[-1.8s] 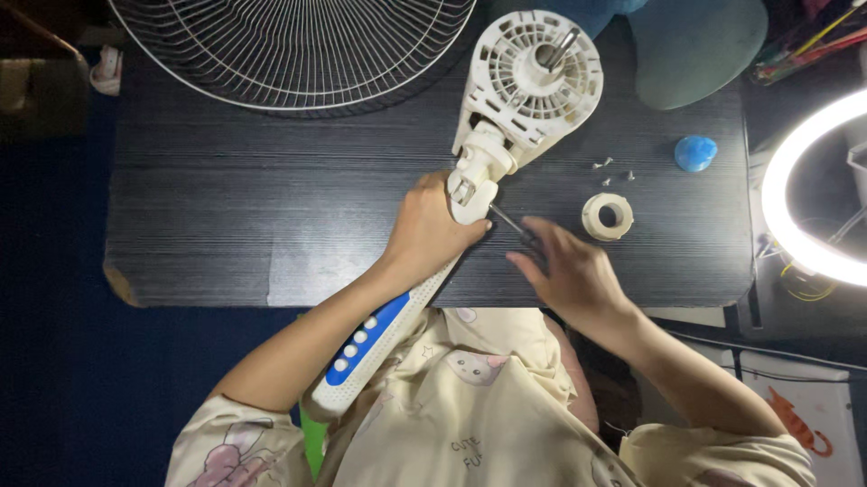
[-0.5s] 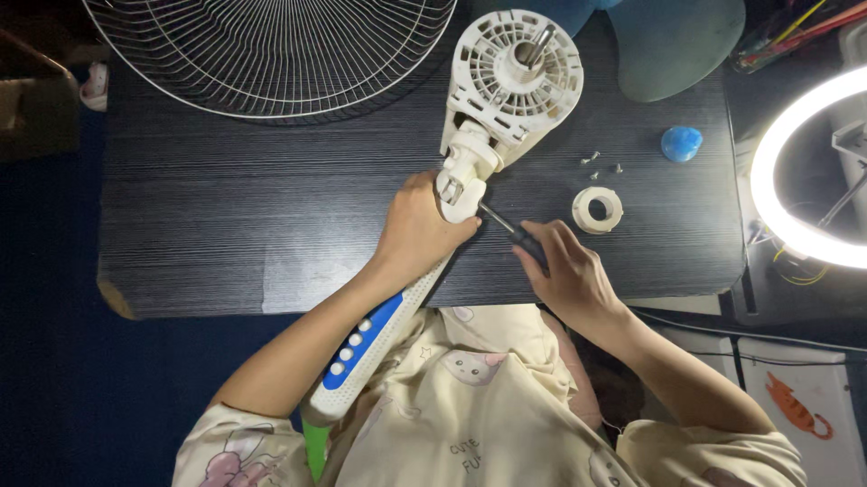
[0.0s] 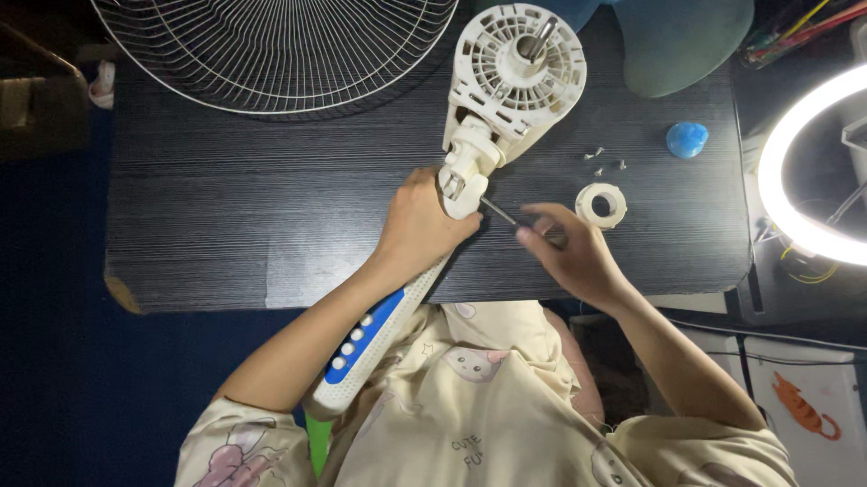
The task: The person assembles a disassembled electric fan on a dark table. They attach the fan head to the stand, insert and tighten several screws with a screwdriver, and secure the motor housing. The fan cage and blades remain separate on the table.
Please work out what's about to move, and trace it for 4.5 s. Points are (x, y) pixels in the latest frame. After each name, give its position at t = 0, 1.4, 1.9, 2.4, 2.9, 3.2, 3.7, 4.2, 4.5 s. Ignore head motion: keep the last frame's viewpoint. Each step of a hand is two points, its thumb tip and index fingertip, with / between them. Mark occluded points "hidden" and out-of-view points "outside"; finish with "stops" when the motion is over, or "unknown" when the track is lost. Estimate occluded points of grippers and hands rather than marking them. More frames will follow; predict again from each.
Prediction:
white fan body with motor head and blue button panel: (461, 183) (436, 175) stops
black-handled screwdriver: (534, 231) (506, 194) (511, 212) (510, 201) (514, 205) (516, 206) (519, 212) (497, 220) (508, 226)
left hand: (477, 219)/(458, 181) (463, 211)/(444, 179) (471, 204)/(451, 182) (467, 197)/(442, 173) (429, 197)/(439, 198) (433, 203)/(437, 191) (452, 218)/(446, 191) stops
right hand: (522, 236)/(524, 211) (509, 202)/(521, 165) (521, 199)/(543, 183) (548, 216)/(552, 177) (541, 210)/(541, 183) (538, 218)/(545, 189) (511, 210)/(566, 224) (525, 235)/(522, 217) (496, 242)/(548, 232)

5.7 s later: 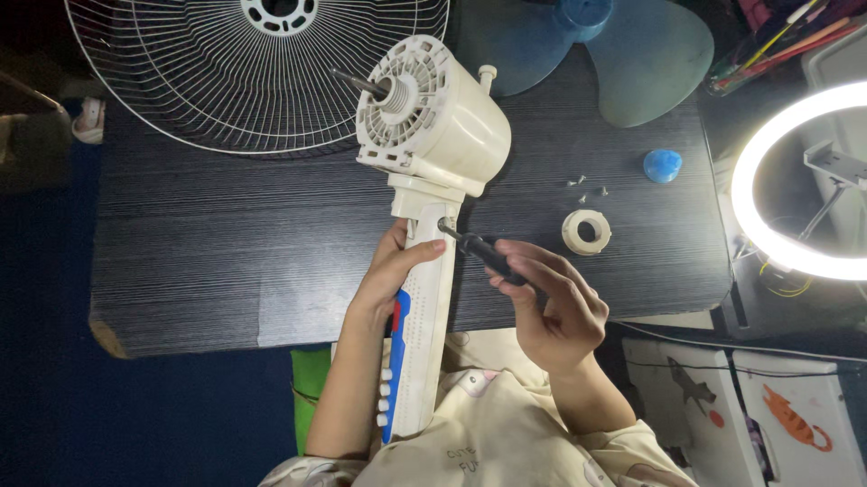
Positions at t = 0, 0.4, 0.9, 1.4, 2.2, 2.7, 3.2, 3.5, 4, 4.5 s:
black-handled screwdriver: (490, 257) (494, 247) (507, 250) (498, 249) (496, 255) (489, 249) stops
right hand: (512, 274)/(516, 256) (526, 265)/(525, 254) (554, 269)/(547, 256) (507, 261)/(543, 249) (490, 241)/(517, 250) (505, 261)/(507, 258) (488, 258)/(529, 231) (494, 258)/(488, 246) (496, 251)/(506, 227) (497, 247)/(516, 240)

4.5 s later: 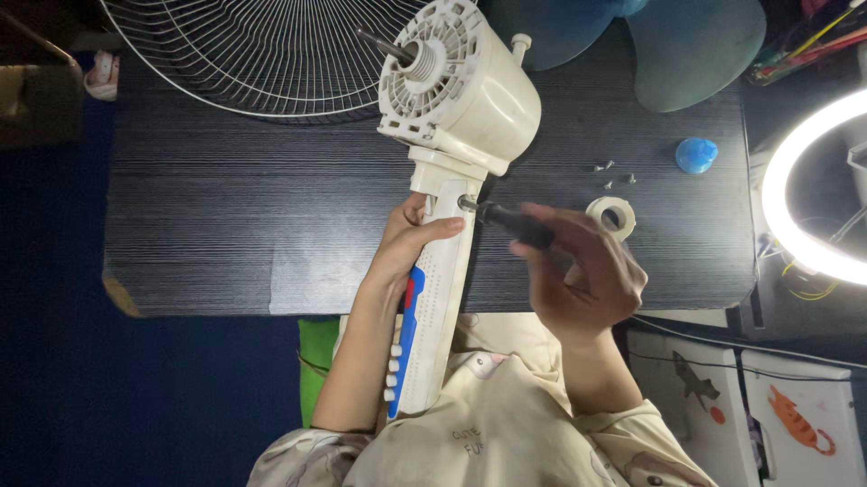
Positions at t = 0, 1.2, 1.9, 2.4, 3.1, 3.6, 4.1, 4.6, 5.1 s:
white fan body with motor head and blue button panel: (446, 191) (444, 191) (448, 192) (437, 187) (435, 188) (440, 190) (444, 188) (458, 198) (468, 210)
black-handled screwdriver: (513, 223) (525, 228) (527, 228) (507, 218) (498, 242) (522, 224) (586, 228) (626, 224) (611, 216)
left hand: (459, 224)/(455, 193) (459, 222)/(451, 195) (465, 224)/(455, 202) (450, 218)/(447, 197) (451, 219)/(449, 201) (456, 223)/(452, 202) (468, 223)/(439, 184) (475, 246)/(429, 147) (462, 261)/(463, 155)
right hand: (521, 229)/(543, 222) (518, 234)/(561, 225) (510, 222)/(555, 215) (526, 229)/(532, 208) (517, 255)/(508, 233) (528, 229)/(545, 223) (637, 219)/(632, 224) (622, 189)/(649, 177) (583, 189)/(602, 143)

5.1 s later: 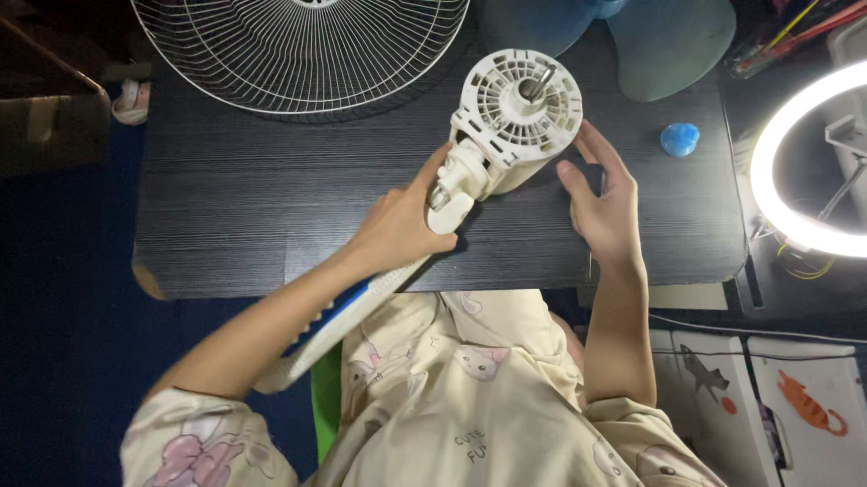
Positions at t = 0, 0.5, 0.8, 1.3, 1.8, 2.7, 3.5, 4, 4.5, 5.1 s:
white fan body with motor head and blue button panel: (454, 192) (414, 197) (414, 196) (412, 198) (401, 187) (398, 188) (397, 189) (399, 191) (383, 173) (377, 172)
black-handled screwdriver: (593, 192) (637, 226) (648, 246) (649, 247) hidden hidden hidden (590, 187) (652, 230) (596, 229)
left hand: (450, 241)/(446, 139) (401, 240)/(401, 140) (375, 225)/(404, 169) (372, 230)/(400, 168) (327, 242)/(339, 183) (314, 228)/(339, 181) (330, 236)/(342, 187) (331, 231)/(344, 185) (312, 201)/(331, 156) (463, 214)/(417, 70)
right hand: (564, 166)/(581, 122) (613, 202)/(621, 174) (633, 211)/(638, 188) (633, 218)/(634, 202) (493, 175)/(526, 110) (469, 185)/(511, 117) (470, 182)/(512, 116) (546, 163)/(576, 126) (626, 207)/(637, 201) (577, 207)/(589, 198)

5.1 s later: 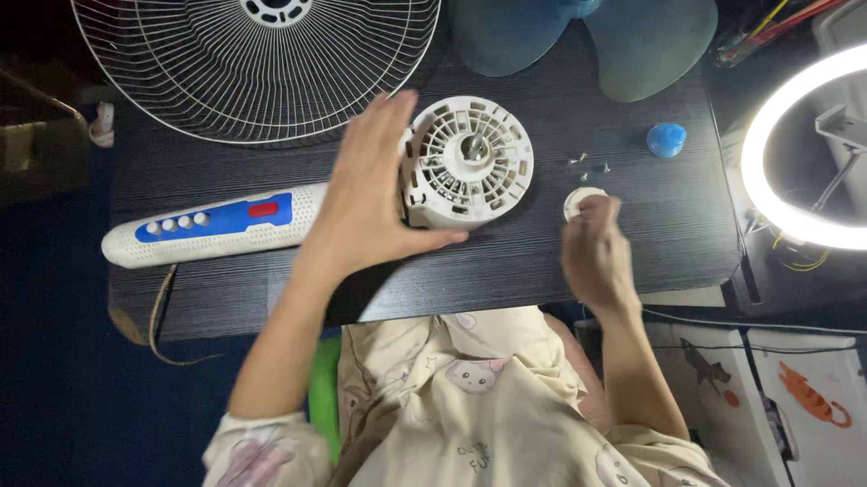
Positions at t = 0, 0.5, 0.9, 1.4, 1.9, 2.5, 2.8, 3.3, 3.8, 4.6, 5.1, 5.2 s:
white fan body with motor head and blue button panel: (366, 203) (362, 211) (357, 214) (361, 239) (356, 255) (353, 259) (350, 253) (348, 254) (350, 256) (354, 247) (342, 248) (340, 249)
black-handled screwdriver: (593, 240) (548, 241) (551, 214) (554, 262) (537, 289) (520, 303) (513, 304) (516, 302) (525, 300) (521, 279) (519, 262) (520, 260)
left hand: (458, 239)/(402, 96) (481, 245)/(425, 87) (448, 258)/(392, 124) (442, 292)/(413, 169) (461, 278)/(479, 235) (457, 268)/(463, 246) (454, 267)/(455, 241) (447, 258)/(450, 235) (449, 260)/(449, 242) (437, 302)/(409, 186) (449, 312)/(411, 205) (452, 309)/(408, 205)
right hand: (573, 218)/(584, 208) (525, 234)/(538, 216) (518, 221)/(542, 150) (493, 292)/(533, 198) (481, 310)/(502, 236) (475, 328)/(485, 256) (470, 327)/(484, 262) (473, 328)/(483, 267) (482, 327)/(489, 267) (469, 250)/(465, 232) (466, 244)/(473, 239) (471, 245)/(475, 236)

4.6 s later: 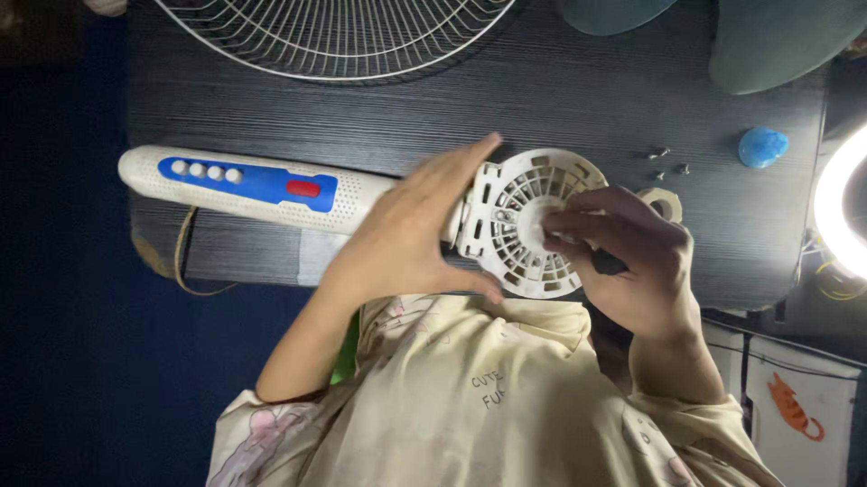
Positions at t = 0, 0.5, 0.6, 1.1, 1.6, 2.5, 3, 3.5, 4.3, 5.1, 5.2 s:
black-handled screwdriver: (608, 290) (621, 280) (621, 276) (627, 278) (629, 280) (625, 278) (622, 283) (866, 264) (698, 192) (616, 337) (607, 333)
left hand: (500, 298)/(495, 144) (510, 308)/(492, 170) (513, 305)/(488, 168) (513, 302)/(486, 163) (517, 301)/(493, 162) (533, 319)/(537, 177) (547, 250)/(561, 233) (554, 240)/(547, 237) (555, 228)/(545, 228) stops
right hand: (547, 236)/(554, 218) (551, 235)/(566, 235) (556, 236)/(569, 231) (560, 236)/(574, 228) (554, 233)/(575, 224) (552, 239)/(568, 225) (548, 244)/(566, 228) (751, 186)/(769, 174) (657, 165)/(658, 158) (589, 297)/(586, 305) (583, 292)/(580, 298)

